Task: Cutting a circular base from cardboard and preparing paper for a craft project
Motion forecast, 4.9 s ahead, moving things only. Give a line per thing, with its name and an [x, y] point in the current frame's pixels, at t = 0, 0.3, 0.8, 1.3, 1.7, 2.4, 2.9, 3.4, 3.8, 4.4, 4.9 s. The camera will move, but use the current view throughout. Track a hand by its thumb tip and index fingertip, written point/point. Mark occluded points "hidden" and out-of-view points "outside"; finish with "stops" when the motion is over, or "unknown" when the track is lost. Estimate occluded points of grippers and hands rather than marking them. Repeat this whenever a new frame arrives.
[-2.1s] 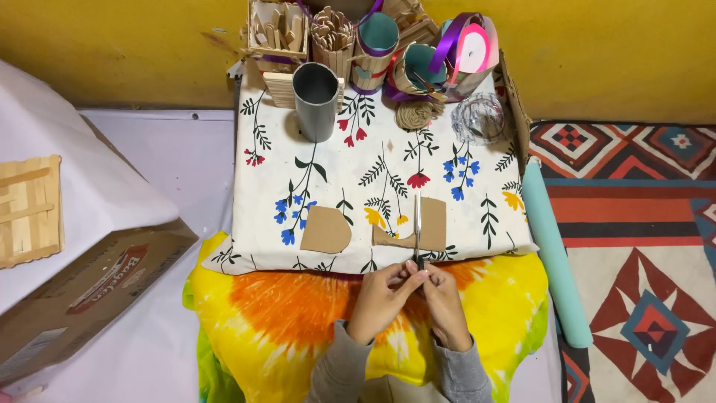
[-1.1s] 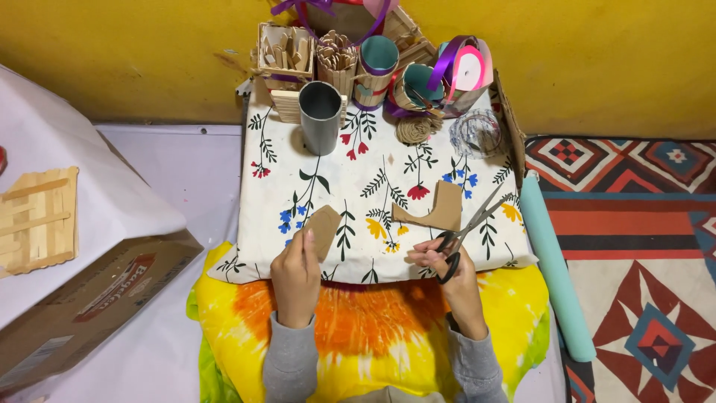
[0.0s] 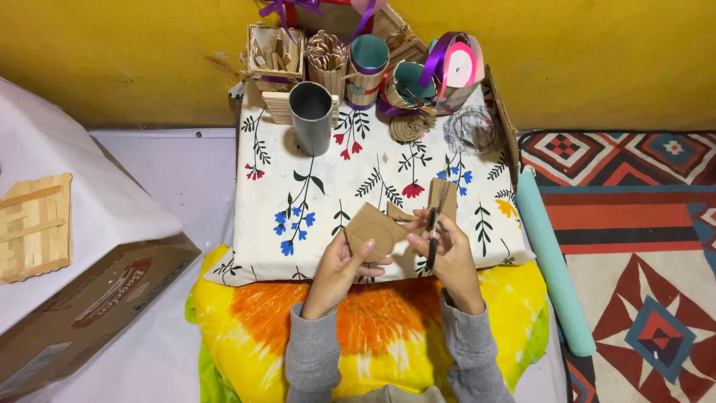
black-handled scissors: [433, 229] [411, 259] [395, 263] [397, 260] [398, 259] [398, 262] [398, 261] [403, 266] [401, 264] [405, 269] [407, 271]
cardboard piece with traced circle: [374, 233] [353, 225] [364, 229] [368, 231] [368, 230] [368, 232] [366, 233] [374, 236] [373, 232] [378, 233] [379, 235]
left hand: [374, 242]/[372, 230] [365, 234]/[355, 214] [375, 239]/[362, 215] [382, 241]/[367, 219] [383, 241]/[370, 218] [386, 239]/[369, 217] [384, 240]/[373, 229] [393, 248]/[381, 230] [387, 240]/[379, 229] [393, 239]/[385, 228] [396, 244]/[389, 225]
right hand: [405, 237]/[414, 212] [401, 282]/[394, 275] [386, 286]/[382, 288] [391, 285]/[386, 290] [397, 285]/[391, 294] [397, 288]/[392, 297] [396, 290]/[397, 299] [403, 296]/[399, 303] [397, 292]/[397, 300] [402, 295]/[397, 303] [396, 300]/[398, 305]

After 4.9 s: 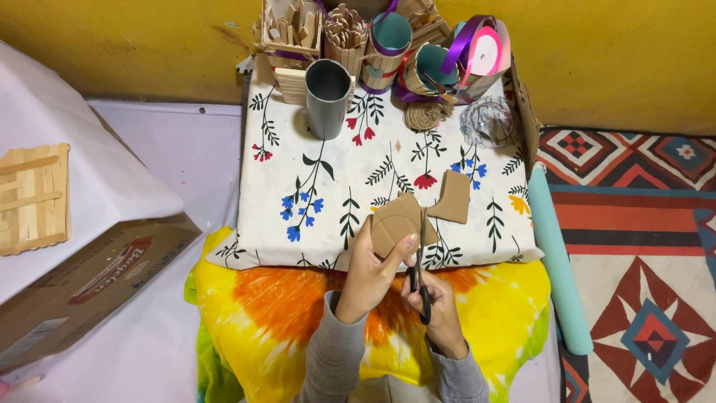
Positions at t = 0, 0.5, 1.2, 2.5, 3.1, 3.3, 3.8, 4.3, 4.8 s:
black-handled scissors: [420, 264] [423, 265] [415, 259] [426, 261] [418, 255] [404, 251] [416, 252] stops
cardboard piece with traced circle: [396, 227] [399, 228] [390, 224] [402, 229] [393, 223] [384, 216] [396, 220] stops
left hand: [413, 237]/[405, 217] [418, 240]/[408, 223] [406, 228]/[400, 216] [421, 237]/[416, 220] [411, 230]/[408, 220] [396, 223]/[389, 211] [410, 225]/[403, 209] [407, 225]/[401, 229] [410, 232]/[405, 223]
right hand: [409, 294]/[407, 298] [419, 297]/[412, 301] [411, 288]/[403, 292] [421, 290]/[415, 294] [411, 280]/[412, 289] [391, 269]/[386, 271] [410, 278]/[401, 277] [408, 279]/[405, 286] [408, 284]/[397, 283]

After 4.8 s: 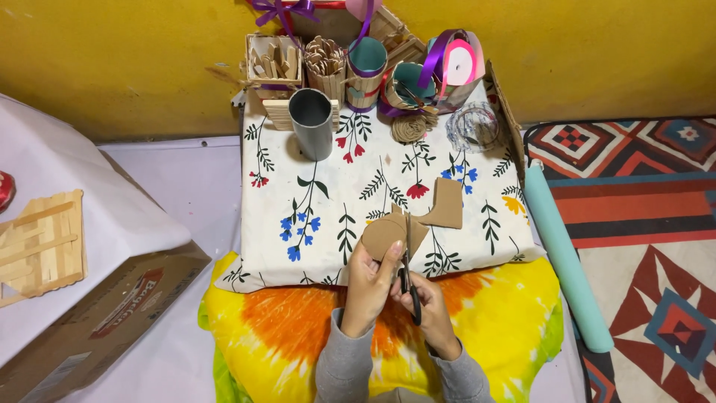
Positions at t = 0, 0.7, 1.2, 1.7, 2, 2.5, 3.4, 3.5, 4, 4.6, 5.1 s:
black-handled scissors: [407, 268] [405, 269] [418, 272] [414, 270] [420, 275] [418, 270] [414, 269] [413, 268] [414, 272] [408, 271] [413, 261]
cardboard piece with traced circle: [384, 237] [382, 239] [394, 243] [388, 242] [393, 248] [391, 245] [389, 240] [388, 241] [390, 247] [383, 242] [385, 232]
right hand: [403, 295]/[394, 295] [398, 294]/[399, 303] [413, 299]/[402, 299] [407, 299]/[407, 303] [413, 303]/[410, 306] [414, 301]/[412, 305] [407, 297]/[408, 303] [406, 296]/[407, 302] [407, 303]/[408, 306] [395, 297]/[402, 304] [405, 288]/[414, 298]

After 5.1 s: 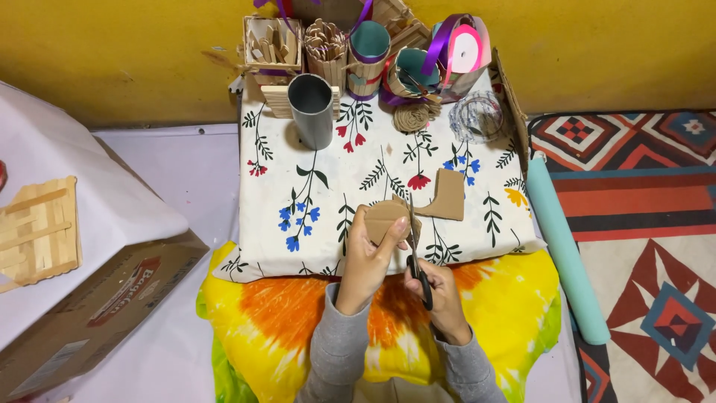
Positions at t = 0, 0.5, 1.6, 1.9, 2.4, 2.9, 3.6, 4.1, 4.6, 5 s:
cardboard piece with traced circle: [386, 223] [400, 232] [394, 232] [395, 231] [396, 229] [391, 228] [396, 229] [392, 226] stops
left hand: [403, 221]/[392, 213] [420, 235]/[404, 226] [410, 231]/[402, 222] [414, 234]/[406, 222] [414, 230]/[401, 220] [407, 224]/[391, 223] [412, 227]/[401, 223] [406, 226]/[396, 220] [407, 219]/[398, 213] [411, 225]/[401, 216]
right hand: [406, 279]/[414, 289] [419, 288]/[409, 287] [414, 288]/[415, 293] [414, 292]/[411, 291] [420, 284]/[414, 290] [408, 277]/[409, 283] [415, 280]/[412, 287] [412, 276]/[410, 285] [413, 266]/[410, 280] [413, 268]/[408, 278]

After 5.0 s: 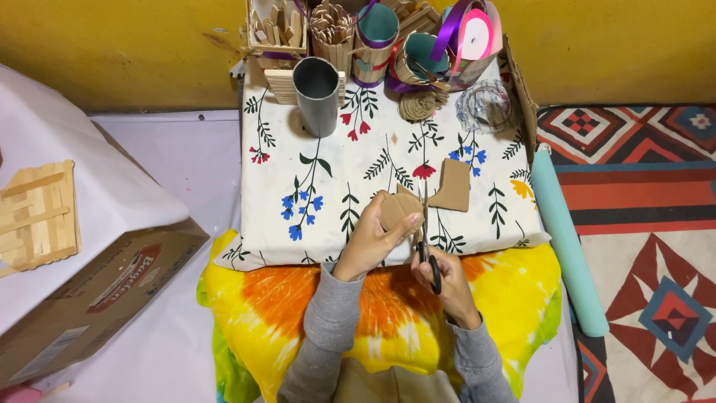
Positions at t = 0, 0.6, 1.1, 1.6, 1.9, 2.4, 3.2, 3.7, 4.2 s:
black-handled scissors: [426, 237] [423, 238] [426, 235] [453, 226] [423, 213] [343, 196] [339, 204] stops
cardboard piece with traced circle: [401, 214] [397, 212] [401, 215] [362, 199] stops
L-shaped cardboard scrap: [452, 188] [452, 188] [452, 188] [452, 188] [452, 188] [452, 188] [461, 182] [555, 190] hidden
curved cardboard trimming: hidden hidden hidden [416, 209] [416, 209] [420, 204] [431, 180] hidden hidden
left hand: [418, 216]/[408, 207] [412, 217]/[406, 207] [416, 222]/[410, 212] [378, 206]/[362, 184] [399, 221]/[383, 191] [353, 204]/[372, 209] [340, 205]/[363, 214] stops
right hand: [418, 260]/[413, 270] [417, 261]/[412, 272] [418, 257]/[419, 272] [441, 242]/[438, 237] [425, 239]/[421, 234] [404, 223]/[416, 199] [398, 204]/[393, 188] [510, 189]/[502, 173] [539, 191]/[548, 176]

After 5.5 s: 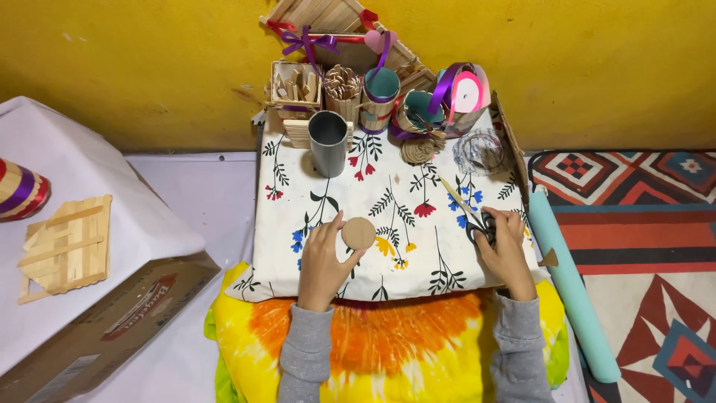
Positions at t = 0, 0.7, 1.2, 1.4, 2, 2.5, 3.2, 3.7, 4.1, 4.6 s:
cardboard piece with traced circle: [358, 233] [379, 242] [387, 218] [389, 210] [388, 204] [389, 211] [389, 203] [301, 219] [280, 221] [281, 221]
left hand: [363, 252]/[341, 215] [383, 262]/[369, 221] [387, 208]/[383, 205] [390, 213]/[380, 206] [391, 215]/[378, 196] [390, 206]/[383, 209] [398, 221]/[376, 188] [316, 232]/[285, 210] [295, 233]/[266, 216] [295, 237]/[254, 219]
right hand: [475, 235]/[483, 210] [387, 235]/[385, 219] [389, 203]/[388, 202] [395, 196]/[393, 196] [390, 209]/[397, 193] [393, 208]/[396, 199] [395, 206]/[399, 195] [320, 236]/[314, 209] [297, 246]/[290, 220] [356, 243]/[350, 233]

